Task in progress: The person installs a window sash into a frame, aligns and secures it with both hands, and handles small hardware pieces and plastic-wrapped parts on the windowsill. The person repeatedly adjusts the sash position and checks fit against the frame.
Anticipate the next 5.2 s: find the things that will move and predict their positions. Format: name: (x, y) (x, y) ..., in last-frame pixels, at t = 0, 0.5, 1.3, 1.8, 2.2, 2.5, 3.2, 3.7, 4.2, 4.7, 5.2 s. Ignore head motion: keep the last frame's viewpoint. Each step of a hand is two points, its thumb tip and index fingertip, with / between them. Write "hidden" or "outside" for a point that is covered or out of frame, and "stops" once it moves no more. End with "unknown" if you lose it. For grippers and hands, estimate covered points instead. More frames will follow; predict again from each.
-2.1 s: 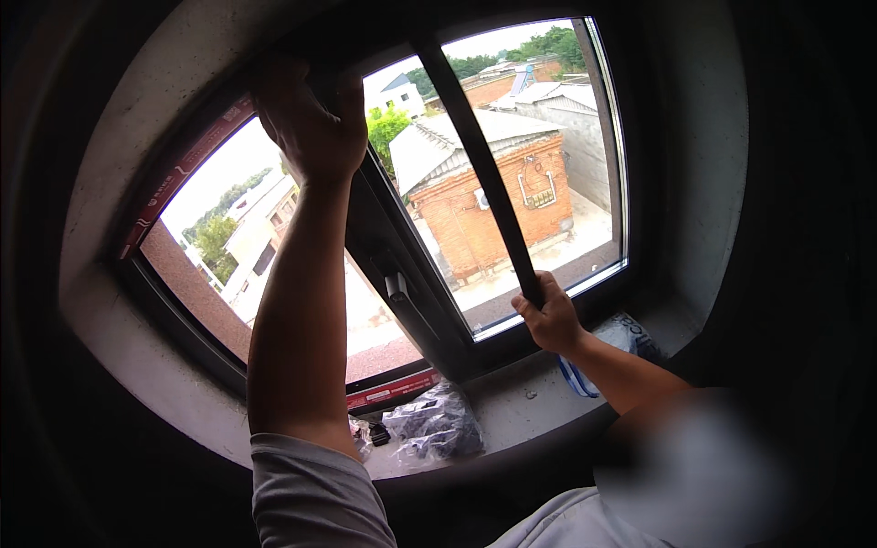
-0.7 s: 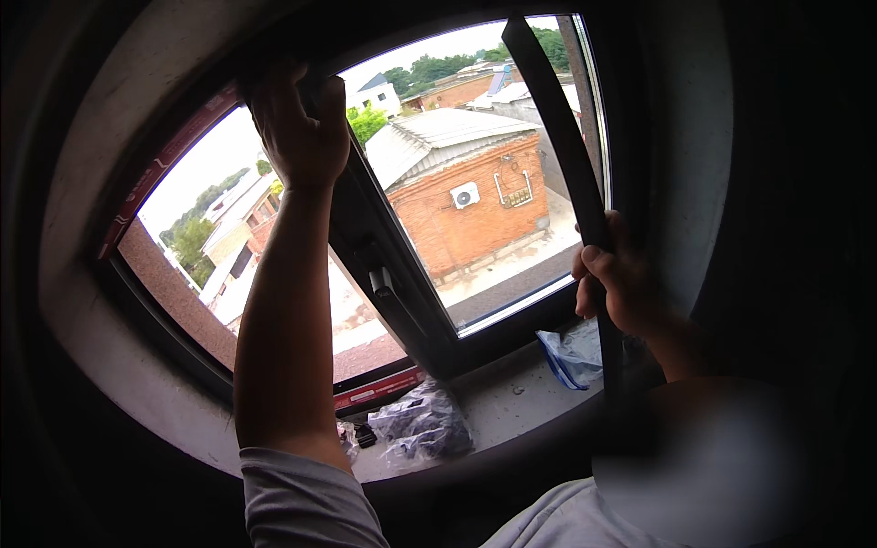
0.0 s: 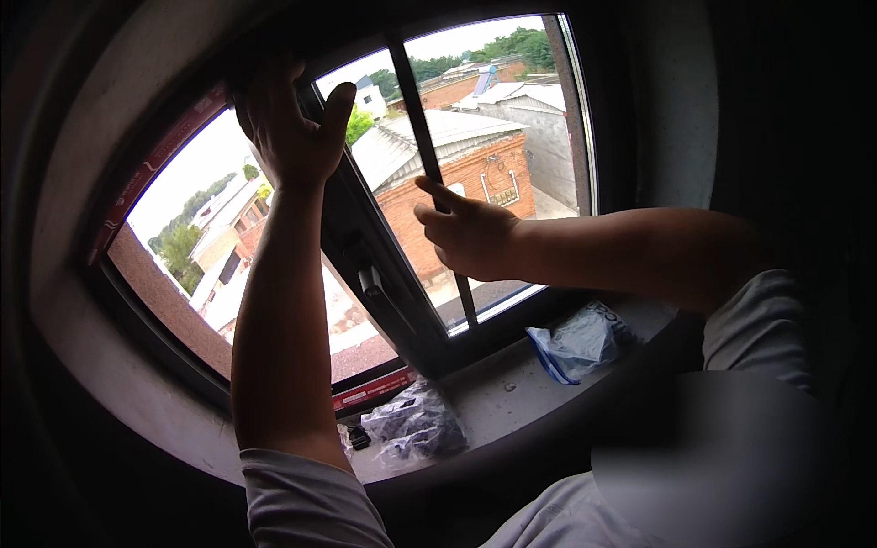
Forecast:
narrow black glazing strip: (432, 178) (384, 220) (371, 216) (384, 224) stops
left hand: (359, 87)/(303, 57) (340, 95)/(308, 55) (341, 129)/(283, 86) (339, 123)/(270, 87) (330, 122)/(269, 87) (327, 116)/(270, 84) (310, 117)/(266, 84) (355, 161)/(298, 117) (344, 441)/(345, 440) (359, 443)/(361, 453) (361, 449)/(362, 457)
right hand: (455, 252)/(463, 241) (417, 265)/(400, 259) (389, 256)/(392, 241) (416, 207)/(425, 184) (407, 248)/(401, 215) (415, 295)/(416, 262) (430, 310)/(424, 317) (518, 376)/(517, 352) (565, 363)/(561, 344) (560, 360)/(557, 344) (556, 378)/(553, 367)

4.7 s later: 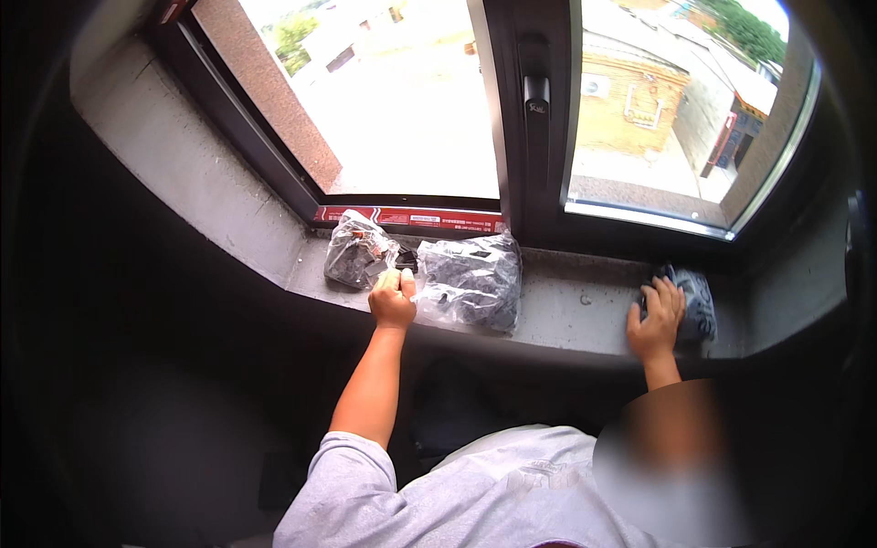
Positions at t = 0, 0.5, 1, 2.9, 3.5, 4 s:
left hand: (404, 269)/(399, 281) (402, 276)/(397, 285) (425, 286)/(417, 298) (323, 270)/(320, 261) (320, 274)/(319, 275) (324, 272)/(323, 271)
right hand: (638, 307)/(645, 289) (624, 320)/(628, 308) (638, 326)/(642, 311) (650, 316)/(653, 302) (635, 328)/(641, 312) (641, 333)/(649, 314)

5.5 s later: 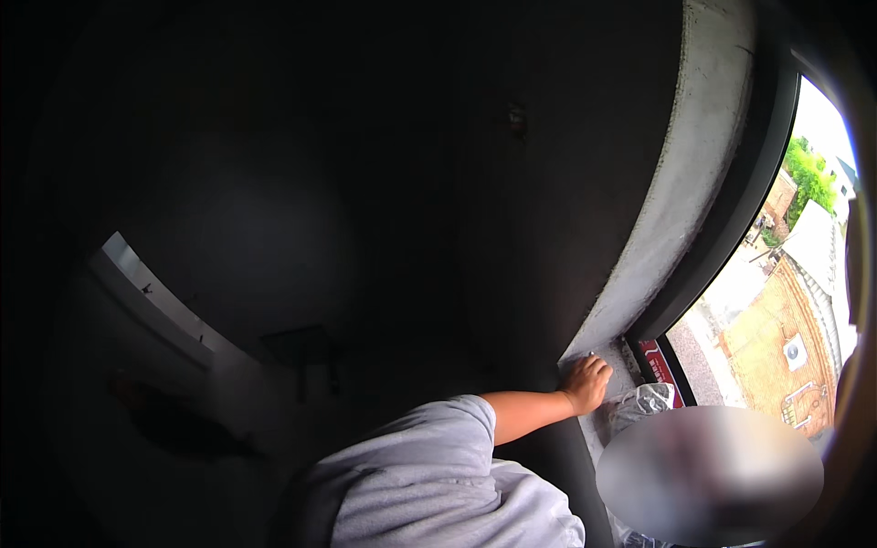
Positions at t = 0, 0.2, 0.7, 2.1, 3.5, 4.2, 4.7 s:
left hand: (603, 382)/(605, 375) (604, 383)/(610, 369) (588, 375)/(594, 365) (577, 370)/(580, 361) (594, 370)/(599, 364) (599, 378)/(602, 371) (600, 377)/(601, 373)

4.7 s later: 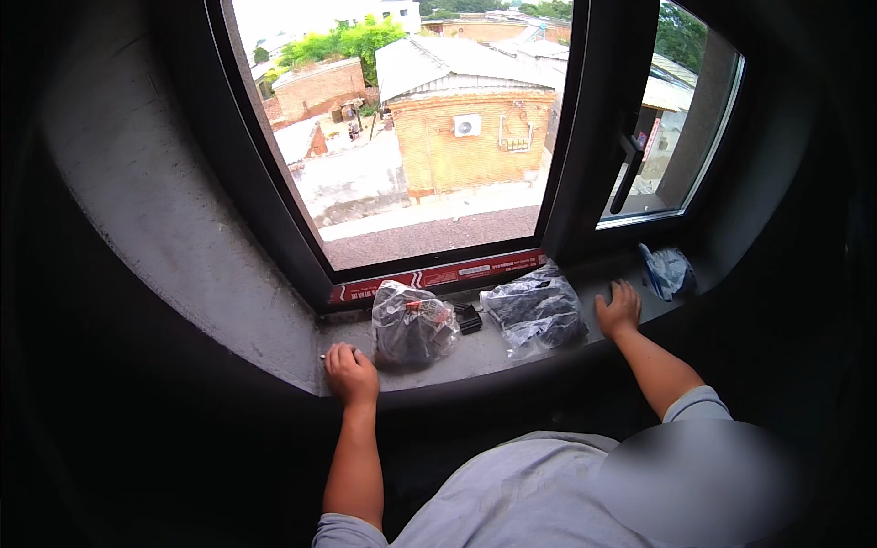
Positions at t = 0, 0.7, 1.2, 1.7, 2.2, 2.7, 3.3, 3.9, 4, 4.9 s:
small clear bag of hardware with red label: (412, 326) (412, 326) (395, 334) (404, 335) (420, 336) stops
wide black glazing strip: (575, 96) (575, 96) (575, 96) (575, 96) (575, 96) (546, 92) (554, 93) (541, 87) (544, 89) (550, 103)
left hand: (356, 352)/(352, 350) (353, 343)/(348, 341) (382, 347)/(355, 326) (379, 308)/(373, 305) (491, 179)/(484, 180) (609, 11)/outside (614, 12)/outside (571, 16)/(570, 29) (577, 24)/(567, 32) (582, 89)/(557, 71)
right hand: (599, 297)/(615, 282) (604, 300)/(616, 286) (601, 297)/(614, 283) (601, 299)/(613, 284) (596, 302)/(610, 288) (589, 301)/(603, 287) (589, 308)/(605, 292) (582, 309)/(598, 292) (584, 309)/(599, 292) (587, 301)/(601, 286)

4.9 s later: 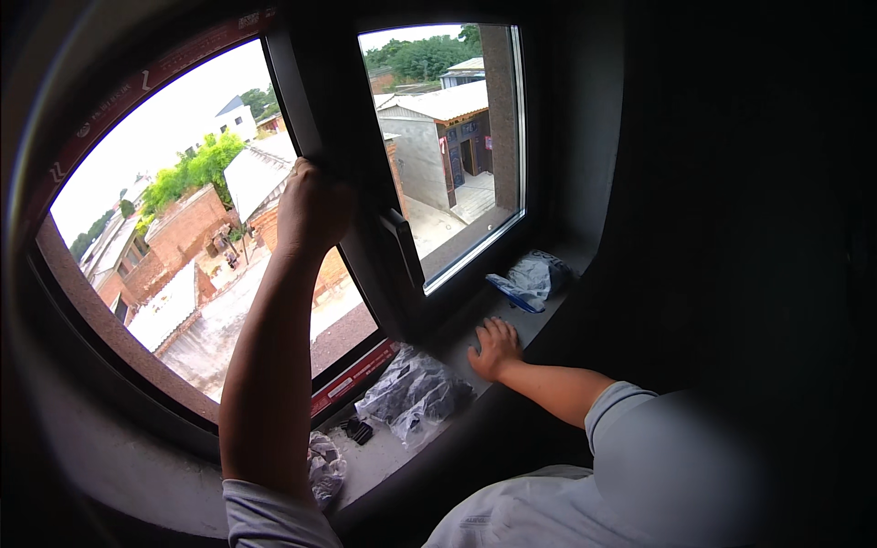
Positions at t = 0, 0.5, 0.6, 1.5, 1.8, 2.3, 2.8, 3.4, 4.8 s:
wide black glazing strip: (329, 205) (338, 190) (333, 190) (339, 192) (336, 190) (346, 190) (352, 198) (494, 166) (600, 97)
left hand: (339, 183)/(315, 176) (357, 177)/(318, 173) (357, 178)/(313, 172) (363, 164)/(326, 163) (371, 177)/(340, 160) (374, 186)/(359, 165) (366, 193)/(328, 171) (311, 410)/(287, 379) (274, 504)/(275, 502)
right hand: (472, 349)/(480, 327) (471, 273)/(470, 276) (444, 218)/(442, 222) (318, 124)/(340, 112) (320, 117)/(342, 111) (309, 118)/(330, 109) (300, 118)/(319, 121) (523, 17)/(523, 21) (589, 95)/(595, 92)

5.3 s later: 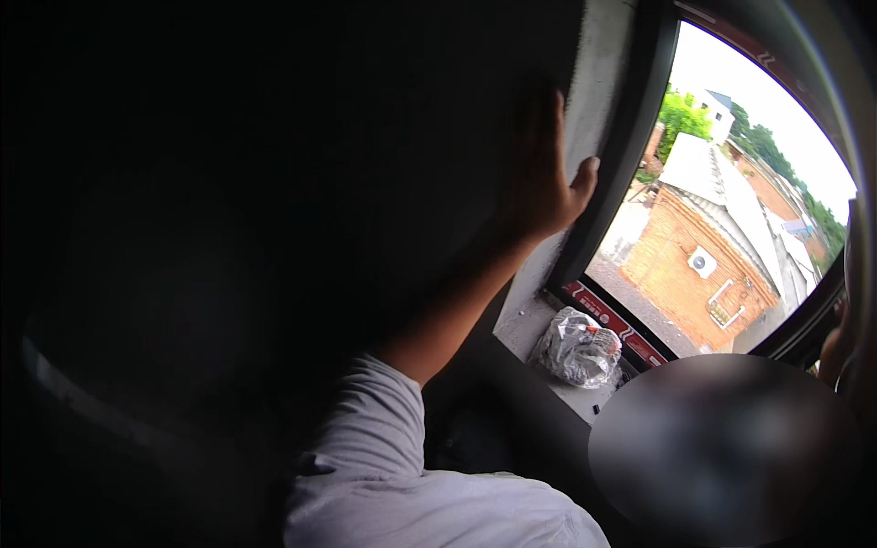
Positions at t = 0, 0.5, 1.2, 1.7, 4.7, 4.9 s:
wide black glazing strip: (623, 158) (623, 158) (629, 139) (626, 139) hidden hidden
left hand: (589, 159)/(556, 97) (557, 155)/(538, 99) (551, 163)/(534, 110) (550, 159)/(536, 108) unknown

